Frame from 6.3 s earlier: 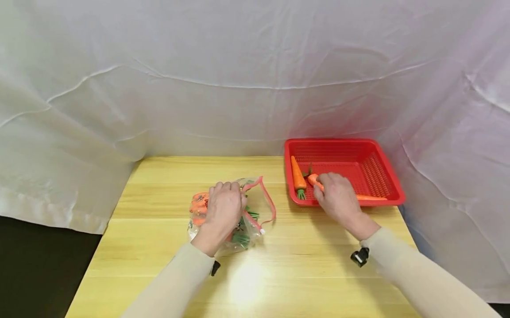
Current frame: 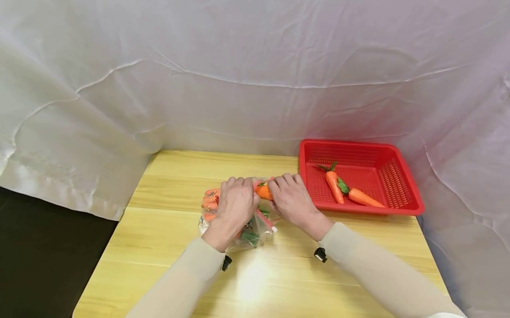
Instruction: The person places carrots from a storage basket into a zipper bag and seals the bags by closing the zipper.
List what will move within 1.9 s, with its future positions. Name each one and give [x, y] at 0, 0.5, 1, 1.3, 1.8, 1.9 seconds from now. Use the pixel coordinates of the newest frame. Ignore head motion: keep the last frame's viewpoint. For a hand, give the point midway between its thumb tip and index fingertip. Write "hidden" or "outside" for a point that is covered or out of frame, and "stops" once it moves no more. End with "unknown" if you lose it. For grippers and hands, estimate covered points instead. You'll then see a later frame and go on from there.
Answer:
left hand: [252, 194] [250, 191] [248, 189] [244, 189] [240, 191] unknown
right hand: [274, 192] [257, 198] [252, 204] [252, 201] [278, 194] unknown

